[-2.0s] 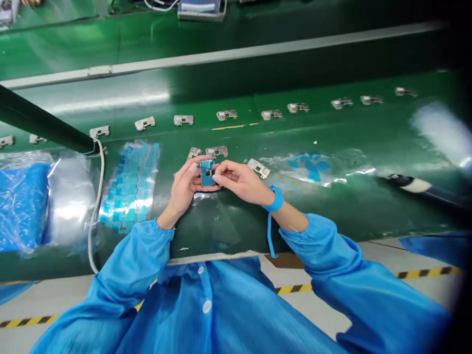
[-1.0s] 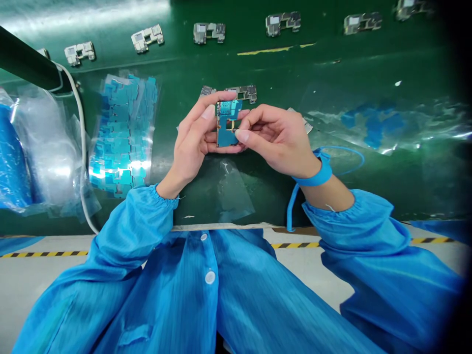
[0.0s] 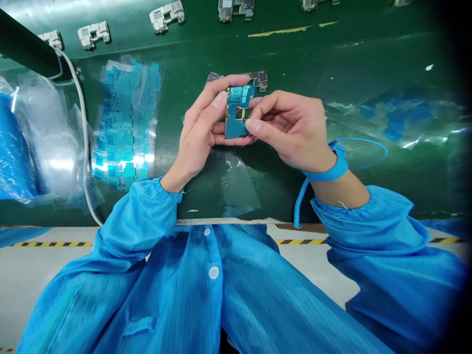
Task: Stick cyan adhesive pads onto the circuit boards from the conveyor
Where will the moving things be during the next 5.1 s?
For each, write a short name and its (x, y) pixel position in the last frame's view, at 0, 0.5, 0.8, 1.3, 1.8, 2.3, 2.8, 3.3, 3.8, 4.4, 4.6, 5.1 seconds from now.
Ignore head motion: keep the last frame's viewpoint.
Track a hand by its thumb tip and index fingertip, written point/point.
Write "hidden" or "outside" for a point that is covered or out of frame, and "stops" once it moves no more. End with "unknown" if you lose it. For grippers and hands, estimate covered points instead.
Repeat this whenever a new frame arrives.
metal-shielded circuit board: (237, 111) (238, 111) (238, 111) (238, 111) (238, 110) (238, 112) (238, 113) (237, 117) (234, 120) (226, 117) (222, 116) (220, 125)
cyan adhesive pad: (238, 111) (239, 111) (238, 111) (239, 111) (239, 110) (238, 112) (238, 113) (237, 117) (234, 120) (226, 117) (222, 116) (220, 125)
left hand: (232, 84)/(245, 84) (234, 85)/(247, 83) (235, 87)/(247, 83) (234, 86)/(246, 84) (237, 87)/(247, 83) (233, 89)/(247, 82) (225, 89)/(248, 83) (231, 99)/(247, 83) (240, 106)/(243, 85) (254, 113)/(238, 77) (253, 115)/(234, 72) (250, 106)/(236, 77)
right hand: (244, 125)/(254, 129) (246, 124)/(255, 130) (254, 125)/(253, 129) (248, 126)/(254, 129) (252, 126)/(253, 129) (247, 126)/(254, 129) (246, 127)/(253, 128) (247, 127)/(253, 129) (244, 129)/(252, 132) (250, 118)/(255, 127) (260, 109)/(258, 120) (240, 128)/(248, 136)

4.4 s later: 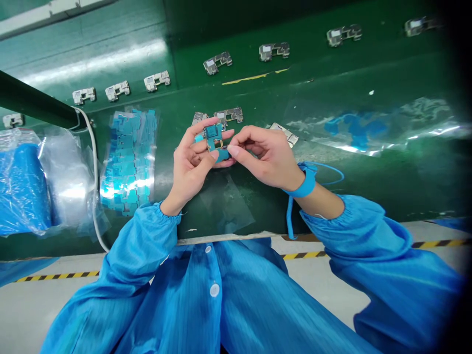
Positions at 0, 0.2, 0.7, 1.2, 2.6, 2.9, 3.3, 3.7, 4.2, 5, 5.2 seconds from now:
metal-shielded circuit board: (216, 142) (213, 141) (212, 148) (213, 152) hidden hidden (234, 42) stops
cyan adhesive pad: (216, 142) (213, 141) (212, 148) (213, 152) hidden hidden (234, 42) stops
metal-shielded circuit board: (156, 81) (156, 81) (156, 81) (156, 81) (187, 75) (169, 89) (123, 125) (127, 123) (180, 141) (88, 161) outside
cyan adhesive pad: hidden hidden hidden hidden (187, 151) (187, 151) (187, 151) (187, 151) (221, 117) (274, 72) (258, 79)
clear plastic backing sheet: (232, 205) (232, 205) (232, 205) (232, 205) (232, 205) (232, 205) (232, 205) (232, 205) (217, 154) (145, 157) (7, 173)
left hand: (227, 149)/(215, 121) (226, 151)/(210, 119) (224, 144)/(213, 120) (224, 140)/(219, 138) (164, 123)/(165, 115) (160, 122)/(161, 115) (137, 114)/(140, 84) (145, 117)/(145, 105) (220, 144)/(214, 137) (129, 150)/(131, 140) outside
right hand: (226, 152)/(233, 156) (231, 146)/(235, 151) (219, 159)/(230, 162) (217, 162)/(230, 165) (186, 82)/(186, 73) unknown

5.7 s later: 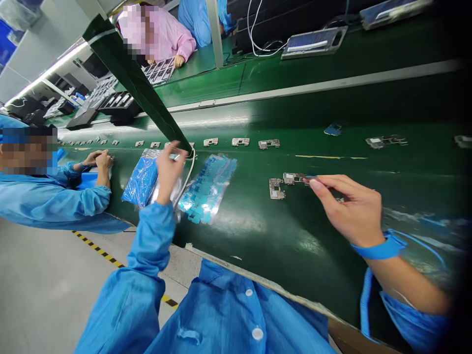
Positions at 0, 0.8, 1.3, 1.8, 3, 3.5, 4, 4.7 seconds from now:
metal-shielded circuit board: (189, 168) (254, 186) (256, 188) (267, 189) (281, 193) stops
cyan adhesive pad: (310, 180) (282, 191) (282, 195) (298, 187) (281, 194) stops
left hand: (192, 154)/(187, 145) (278, 189)/(271, 192) (282, 193)/(274, 194) (270, 176)/(277, 180) (277, 180)/(288, 181) (280, 182)/(288, 182) (279, 181)/(290, 183) (273, 179)/(290, 183)
right hand: (311, 184)/(304, 184) (296, 197)/(293, 187) (293, 197)/(294, 196) (301, 194)/(306, 198) (284, 202)/(290, 207) stops

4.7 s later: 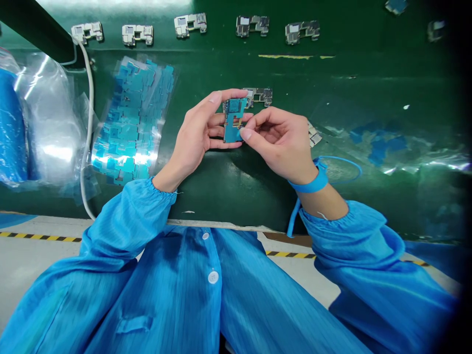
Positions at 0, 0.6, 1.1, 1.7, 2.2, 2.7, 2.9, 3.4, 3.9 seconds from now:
metal-shielded circuit board: (233, 120) (233, 121) (238, 121) (260, 94) (250, 112) outside outside stops
cyan adhesive pad: (234, 120) (234, 121) (238, 121) (260, 94) (250, 112) outside outside stops
metal-shielded circuit board: (190, 25) (190, 25) (190, 25) (190, 25) (190, 25) (190, 25) (190, 25) (177, 21) outside
left hand: (224, 90)/(248, 96) (227, 94)/(248, 97) (246, 117)/(241, 98) (261, 127)/(241, 78) (251, 110)/(239, 98) (225, 89)/(211, 62) (209, 89)/(209, 74) (205, 72)/(183, 45) outside
right hand: (239, 133)/(247, 136) (237, 133)/(247, 138) (236, 134)/(247, 138) (246, 123)/(244, 131) (236, 134)/(244, 141) (247, 26)/(264, 52) (244, 18)/(254, 9) outside (143, 173)/(126, 159)

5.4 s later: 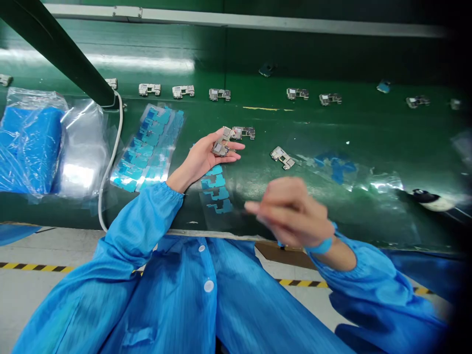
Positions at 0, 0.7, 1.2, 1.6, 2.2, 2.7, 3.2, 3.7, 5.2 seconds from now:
metal-shielded circuit board: (222, 144) (213, 134) (217, 127) (222, 136) (231, 147) stops
left hand: (227, 128)/(234, 138) (235, 135)/(226, 125) (216, 122)/(221, 123) (225, 129)/(218, 116) (230, 135)/(234, 133) (228, 133)/(236, 132) (227, 134)/(237, 131) (227, 134)/(238, 132) (238, 144)/(239, 133)
right hand: (250, 209)/(241, 201) (240, 150)/(242, 154) (244, 146)/(247, 153) (240, 151)/(244, 157) (240, 151)/(244, 156) (236, 157)/(241, 161) (234, 157)/(242, 161) stops

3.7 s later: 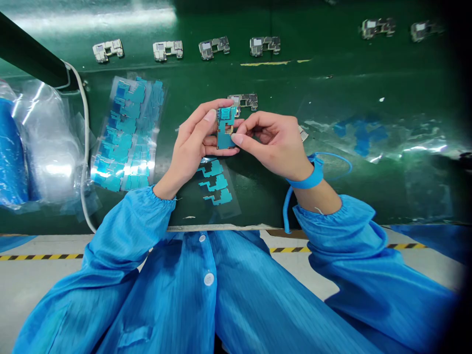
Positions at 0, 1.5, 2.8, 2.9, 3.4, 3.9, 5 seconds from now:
left hand: (215, 108)/(232, 103) (231, 121)/(233, 104) (225, 117)/(225, 97) (225, 116)/(224, 96) (234, 124)/(225, 111) (230, 128)/(224, 101) (219, 124)/(221, 93)

